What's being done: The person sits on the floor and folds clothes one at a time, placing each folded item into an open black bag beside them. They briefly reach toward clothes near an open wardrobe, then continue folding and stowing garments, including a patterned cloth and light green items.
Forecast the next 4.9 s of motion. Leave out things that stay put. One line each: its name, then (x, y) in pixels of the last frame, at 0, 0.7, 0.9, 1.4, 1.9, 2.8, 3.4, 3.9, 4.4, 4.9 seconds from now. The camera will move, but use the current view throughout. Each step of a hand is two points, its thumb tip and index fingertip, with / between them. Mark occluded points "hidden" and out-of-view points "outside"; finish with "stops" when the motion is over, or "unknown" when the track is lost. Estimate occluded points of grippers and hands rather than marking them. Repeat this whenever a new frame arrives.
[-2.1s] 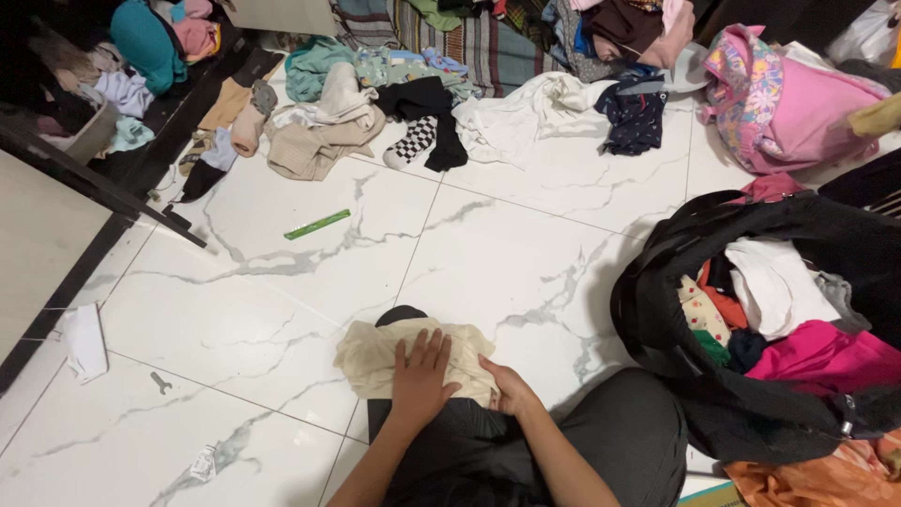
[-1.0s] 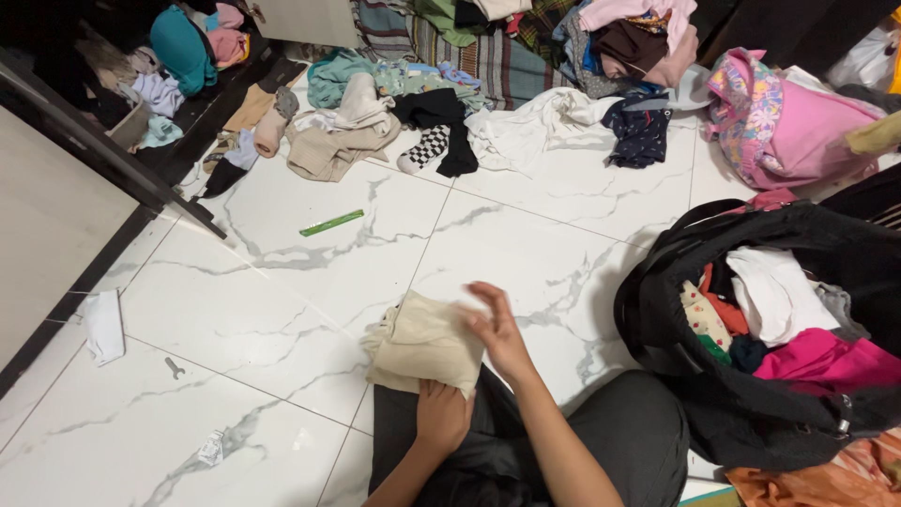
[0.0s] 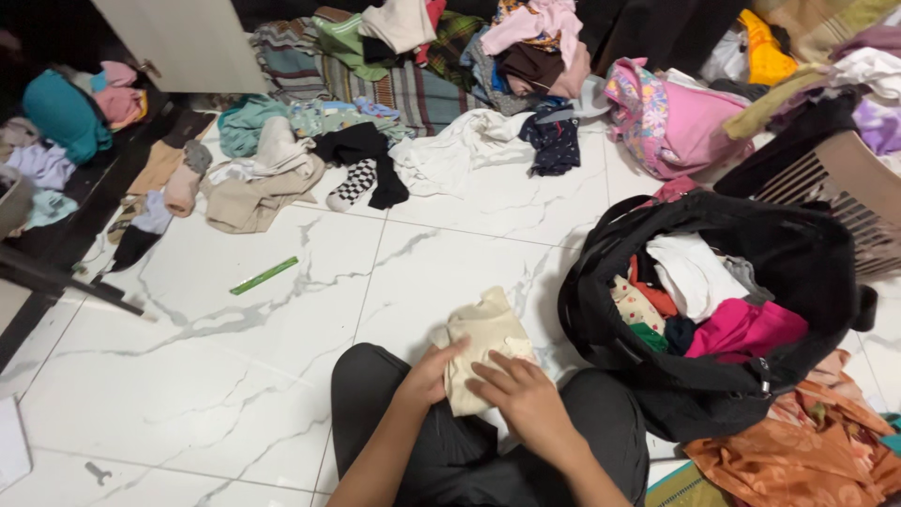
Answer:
cream shirt: (484, 349) (529, 396) (563, 391) (544, 430) (660, 362) (647, 239) hidden hidden hidden hidden
black duffel bag: (711, 310) (711, 310) (711, 310) (711, 310) (711, 310) (686, 311) (694, 291) (691, 314) stops
left hand: (460, 333)/(478, 330) (512, 380)/(516, 369) (541, 391)/(542, 370) (548, 408)/(556, 408) (604, 291)/(609, 280) (632, 262)/(638, 230) (573, 269)/(578, 237) (288, 310)/(252, 300) (294, 336)/(246, 324) (298, 343)/(255, 334)
right hand: (499, 401)/(473, 381) (555, 389)/(563, 361) (580, 389)/(617, 363) (545, 454)/(557, 370) (673, 361)/(679, 335) (603, 259)/(618, 240) (625, 260)/(619, 252) (475, 234)/(474, 219) (310, 206)/(309, 201) (338, 199)/(335, 201)

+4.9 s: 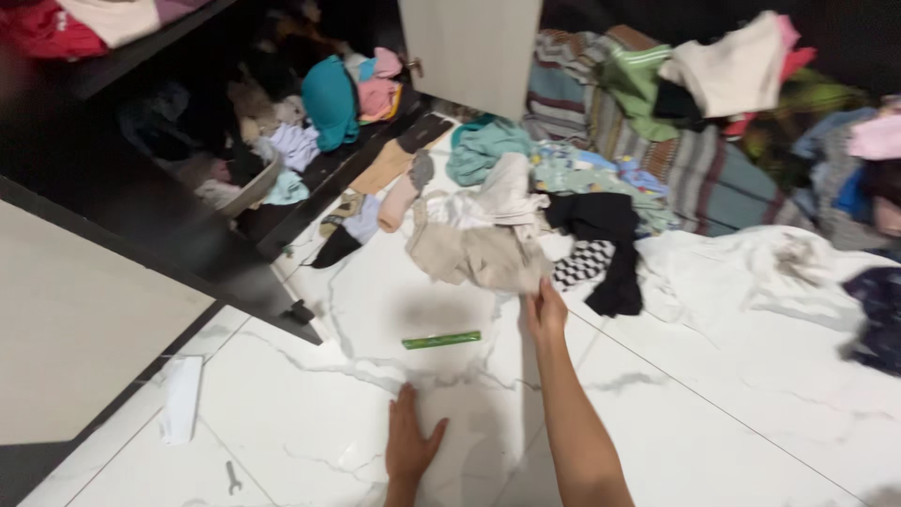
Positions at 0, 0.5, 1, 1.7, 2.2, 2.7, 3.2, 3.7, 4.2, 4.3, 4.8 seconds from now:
beige ribbed pants: (481, 253) (598, 440) outside outside outside outside outside outside outside outside outside
left hand: (442, 420)/(407, 388) (452, 399)/(413, 370) (544, 426)/(554, 425) outside outside (723, 498)/(715, 477) (584, 336)/(594, 335) outside outside outside (535, 344)/(528, 332)
right hand: (545, 274)/(541, 275) outside outside outside outside outside/(713, 483) outside outside outside outside outside

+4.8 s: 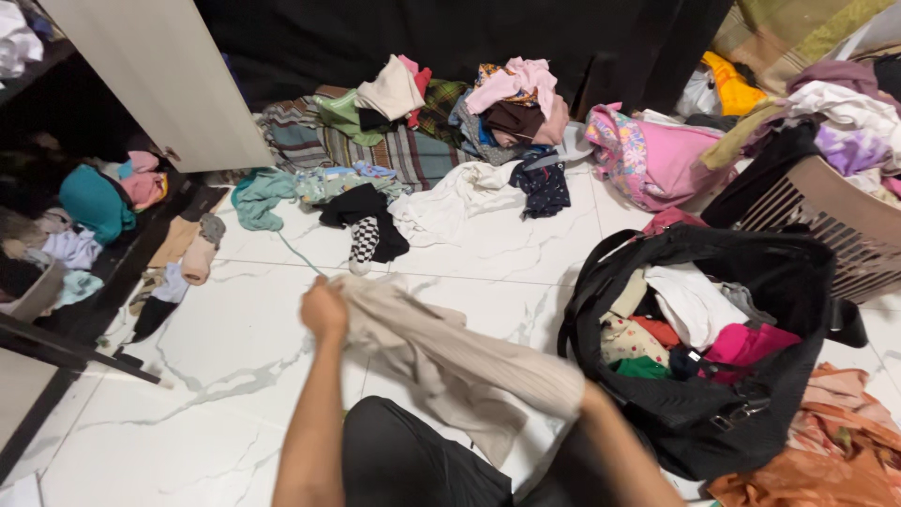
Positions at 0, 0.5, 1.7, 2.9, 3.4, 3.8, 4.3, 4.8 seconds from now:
beige ribbed pants: (443, 359) (420, 324) (474, 305) (494, 310) (487, 343) (489, 349) (473, 324) (505, 279)
left hand: (334, 287)/(329, 284) (426, 282)/(423, 248) (400, 264)/(403, 253) (440, 268)/(437, 260) (479, 292)/(476, 281) (492, 314)/(481, 284) (439, 271)/(430, 251) (425, 237)/(415, 226)
right hand: (518, 391)/(507, 355) (490, 323)/(493, 274) (557, 257)/(541, 241) (574, 257)/(577, 259) (497, 287)/(499, 283) (496, 298)/(495, 289) (545, 281)/(550, 268) (585, 299)/(582, 267)

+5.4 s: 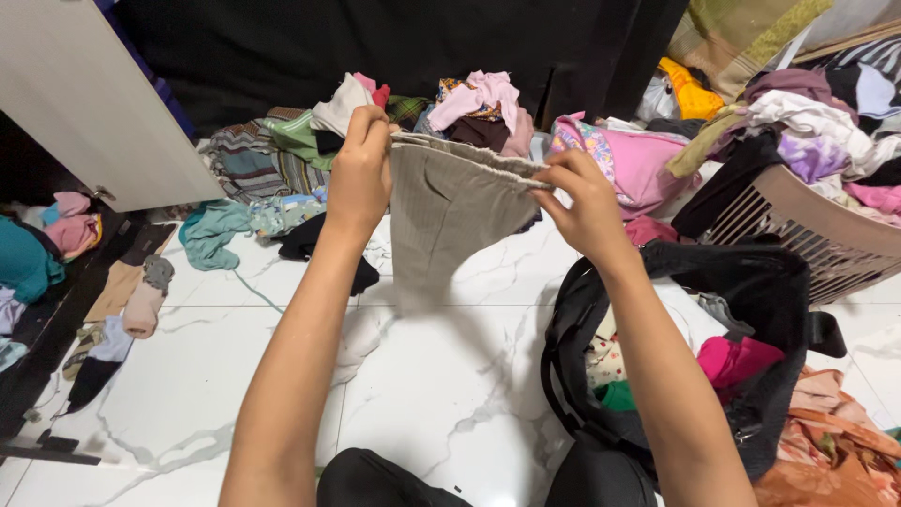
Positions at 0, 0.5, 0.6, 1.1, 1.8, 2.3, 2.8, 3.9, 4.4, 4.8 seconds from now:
beige ribbed pants: (448, 204) (467, 358) (470, 391) (467, 350) (485, 350) (524, 447) outside outside (611, 489) outside
left hand: (387, 138)/(390, 132) (417, 444)/(424, 441) (420, 484)/(431, 479) (453, 378)/(443, 375) (460, 351)/(423, 296) (500, 376)/(479, 330) outside outside/(620, 492) (590, 486)/(595, 474) outside/(630, 504)
right hand: (533, 193)/(537, 178) (515, 451)/(516, 436) (527, 489)/(514, 473) (511, 362)/(517, 364) (526, 362)/(532, 345) (555, 429)/(547, 415) outside outside (624, 503)/(649, 479) outside

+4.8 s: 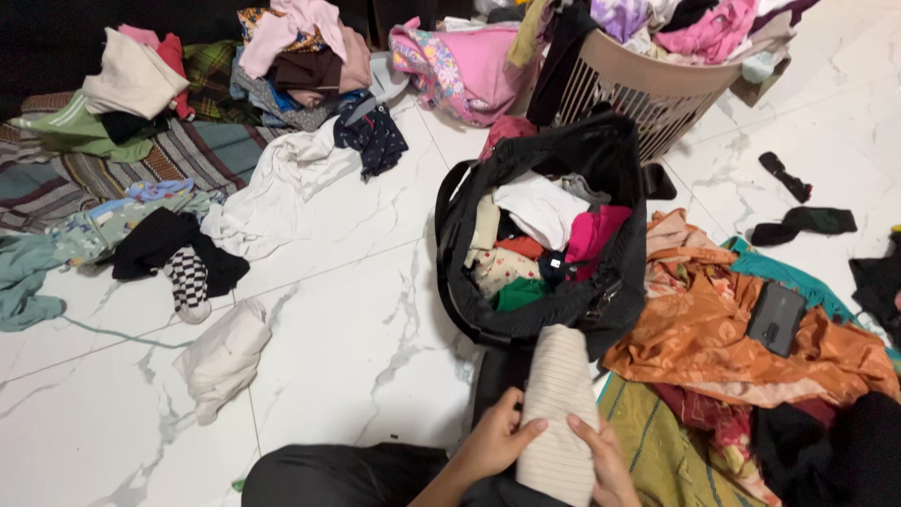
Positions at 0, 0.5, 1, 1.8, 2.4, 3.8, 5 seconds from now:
beige ribbed pants: (558, 411) (492, 255) (489, 275) stops
dark smartphone: (776, 317) (776, 317) (776, 317) (776, 317) (770, 330) (630, 349) (631, 354)
left hand: (539, 421)/(529, 408) (466, 290)/(451, 250) (469, 292)/(448, 246) (529, 278)/(505, 231) (640, 320)/(640, 271) (645, 334)/(637, 337) (634, 325)/(643, 348)
right hand: (573, 418)/(567, 402) (504, 255)/(488, 229) (494, 269)/(491, 238) (583, 287)/(585, 263) (728, 340)/(790, 344) (662, 325)/(635, 319) (656, 333)/(640, 331)

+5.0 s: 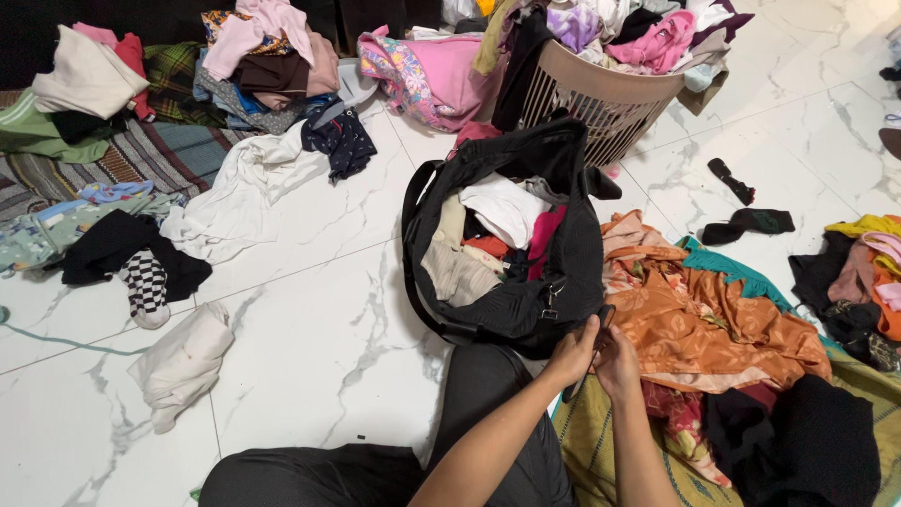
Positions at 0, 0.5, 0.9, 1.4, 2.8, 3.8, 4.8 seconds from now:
off-white folded garment: (183, 362) (183, 362) (183, 362) (183, 362) (171, 373) (368, 355) (435, 345)
dark smartphone: (591, 345) (593, 351) (617, 337) (699, 326) hidden (683, 342) (683, 342)
left hand: (593, 317)/(603, 340) (593, 318)/(596, 338) (621, 318)/(607, 338) (646, 364)/(631, 368) (215, 366)/(189, 353) (341, 368)/(340, 342) (358, 343)/(364, 324)
right hand: (615, 325)/(601, 323) (621, 359)/(611, 338) (622, 385)/(624, 372) (730, 336)/(685, 326) (457, 330)/(464, 312) (379, 330)/(383, 308) (470, 325)/(463, 321)

